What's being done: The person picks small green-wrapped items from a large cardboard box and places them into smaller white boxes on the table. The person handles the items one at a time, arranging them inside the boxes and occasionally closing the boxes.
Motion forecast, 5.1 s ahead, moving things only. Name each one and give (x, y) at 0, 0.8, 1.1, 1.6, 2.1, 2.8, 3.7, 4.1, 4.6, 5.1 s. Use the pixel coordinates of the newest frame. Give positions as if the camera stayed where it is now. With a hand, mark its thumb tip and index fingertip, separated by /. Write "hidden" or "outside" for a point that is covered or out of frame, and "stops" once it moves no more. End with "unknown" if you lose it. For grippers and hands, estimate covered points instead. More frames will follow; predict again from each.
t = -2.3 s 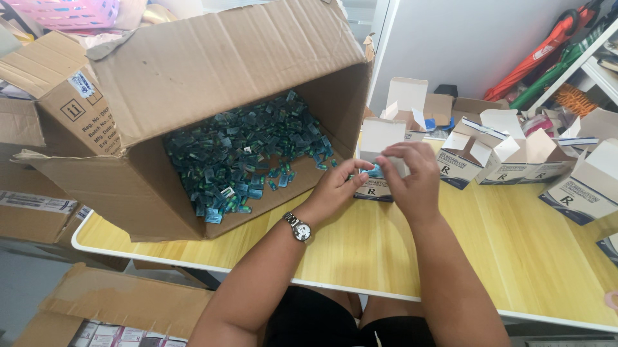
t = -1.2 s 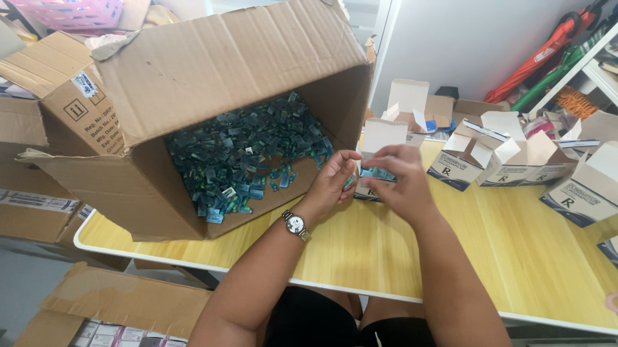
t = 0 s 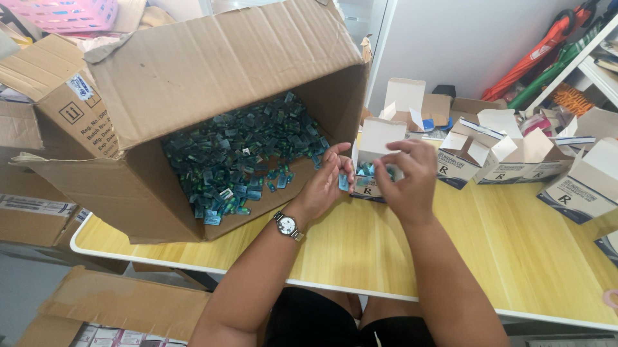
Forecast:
handful of green-wrapped packets: hidden hidden hidden hidden hidden (254, 139) (325, 169) (340, 191) stops
left hand: (332, 154)/(351, 148) (351, 182)/(347, 151) (366, 220)/(373, 208) (371, 178)/(381, 164) (288, 152)/(255, 127) (250, 125)/(252, 127) (323, 145)/(329, 153) (353, 167)/(352, 174) (352, 170)/(359, 174) (348, 162)/(363, 167)
right hand: (376, 163)/(382, 163) (362, 178)/(367, 171) (384, 156)/(391, 148) (398, 149)/(403, 153) (374, 164)/(380, 166) (360, 174)/(364, 176) (372, 169)/(379, 170) (364, 173)/(373, 162) (373, 163)/(382, 143) (361, 176)/(364, 169)

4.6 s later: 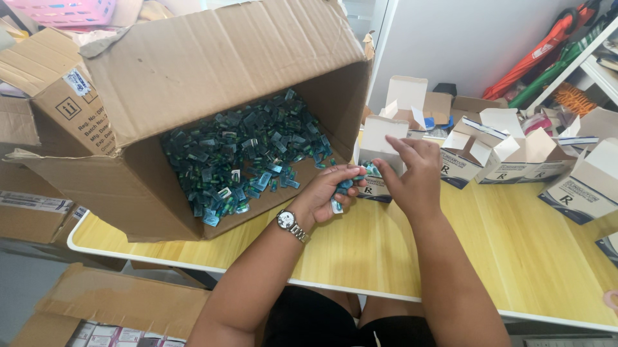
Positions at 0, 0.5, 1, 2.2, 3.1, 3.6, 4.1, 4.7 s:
handful of green-wrapped packets: (344, 189) (343, 186) (342, 187) (344, 183) (343, 189) (345, 190) (344, 191) (330, 183)
left hand: (355, 169)/(361, 173) (351, 161)/(365, 166) (353, 173)/(359, 167) (347, 157)/(354, 165) (344, 157)/(354, 173) (346, 159)/(354, 174) (345, 158)/(354, 175) (315, 148)/(327, 157)
right hand: (376, 163)/(385, 142) (364, 175)/(367, 168) (371, 171)/(374, 158) (353, 181)/(359, 176) (347, 200)/(351, 191) (362, 182)/(369, 168) (378, 167)/(379, 163) (340, 202)/(339, 185)

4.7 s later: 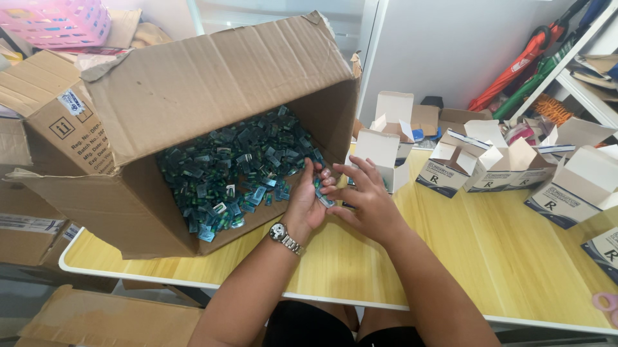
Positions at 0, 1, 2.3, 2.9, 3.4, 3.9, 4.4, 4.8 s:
handful of green-wrapped packets: hidden hidden hidden (265, 155) (288, 168) (334, 203) stops
green-wrapped packet: hidden hidden (340, 228) (333, 239) (325, 227) hidden hidden hidden
left hand: (306, 159)/(319, 168) (304, 158)/(334, 168) (299, 175)/(282, 152) (273, 151)/(267, 150) (283, 150)/(291, 152) (345, 185)/(351, 190) (347, 188)/(359, 195) (345, 183)/(358, 189)
right hand: (332, 211)/(331, 195) (347, 197)/(349, 192) (361, 176)/(369, 162) (331, 237)/(324, 232) (337, 225)/(333, 219) (358, 184)/(357, 176) (354, 204)/(349, 184) (366, 183)/(369, 163)

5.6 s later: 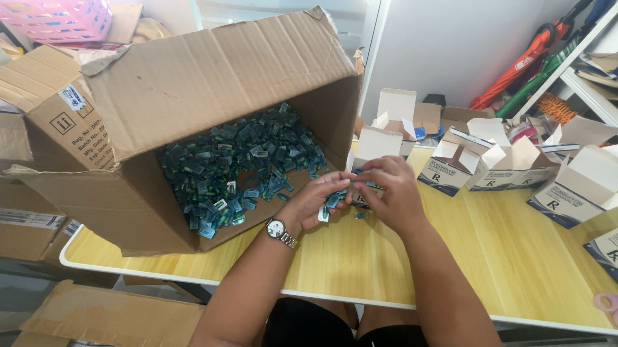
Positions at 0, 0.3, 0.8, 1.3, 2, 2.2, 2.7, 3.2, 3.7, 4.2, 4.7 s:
handful of green-wrapped packets: (332, 201) (327, 199) (323, 195) (325, 200) (328, 197) (323, 195) (313, 178) (321, 185) (325, 186) (329, 190) (330, 189)
left hand: (346, 180)/(354, 179) (344, 177)/(343, 178) (334, 179)/(343, 172) (342, 178)/(344, 180) (343, 173)/(354, 173) (337, 171)/(344, 173) (306, 162)/(315, 163) (319, 166)/(330, 165) (321, 170)/(333, 170) (329, 173)/(342, 175) (325, 171)/(334, 172)
right hand: (357, 185)/(359, 179) (369, 180)/(372, 170) (356, 219)/(357, 217) (356, 187)/(365, 170) (367, 172)/(371, 173) (357, 188)/(358, 184) (348, 220)/(344, 221) (367, 175)/(371, 169) (327, 204)/(328, 193) (336, 192)/(334, 187) (366, 174)/(371, 162)

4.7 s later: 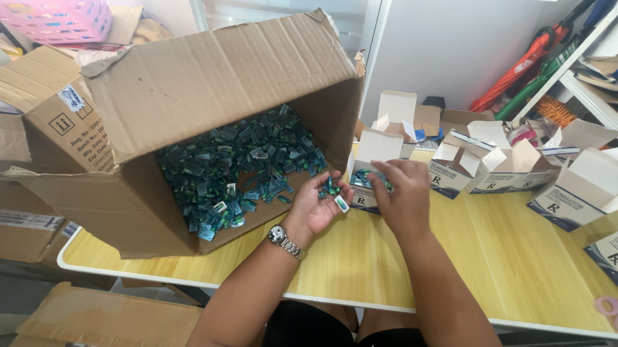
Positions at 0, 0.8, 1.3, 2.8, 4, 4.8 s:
handful of green-wrapped packets: (331, 192) (334, 190) (338, 202) (329, 192) (333, 202) (340, 202)
left hand: (326, 174)/(336, 176) (336, 176)/(348, 169) (348, 181)/(350, 182) (318, 165)/(342, 175) (327, 168)/(352, 181) (322, 162)/(357, 178)
right hand: (368, 178)/(373, 165) (375, 179)/(378, 159) (357, 194)/(358, 182) (345, 201)/(347, 189) (346, 204)/(344, 191) (343, 209)/(345, 197)

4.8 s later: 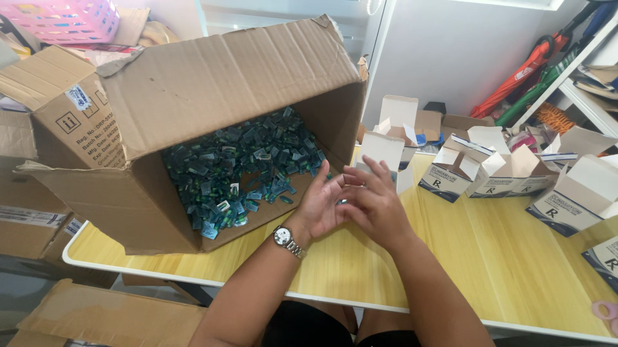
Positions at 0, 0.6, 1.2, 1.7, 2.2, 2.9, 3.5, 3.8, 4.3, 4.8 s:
handful of green-wrapped packets: hidden hidden (263, 147) (330, 203) (331, 200) (334, 218) (341, 237) (340, 227) (370, 215) (375, 219)
left hand: (323, 161)/(358, 178) (294, 186)/(270, 159) (271, 149)/(261, 140) (339, 181)/(348, 188) (341, 184)/(355, 184) (349, 200)/(359, 203) (358, 232)/(366, 239) (352, 216)/(358, 222) (379, 224)/(377, 223) (394, 218)/(388, 215)
right hand: (343, 208)/(345, 196) (379, 179)/(382, 168) (368, 187)/(367, 180) (349, 201)/(348, 184) (385, 177)/(390, 171) (360, 203)/(364, 195) (360, 215)/(357, 207) (359, 216)/(357, 208) (457, 165)/(471, 155) (487, 174)/(484, 177)

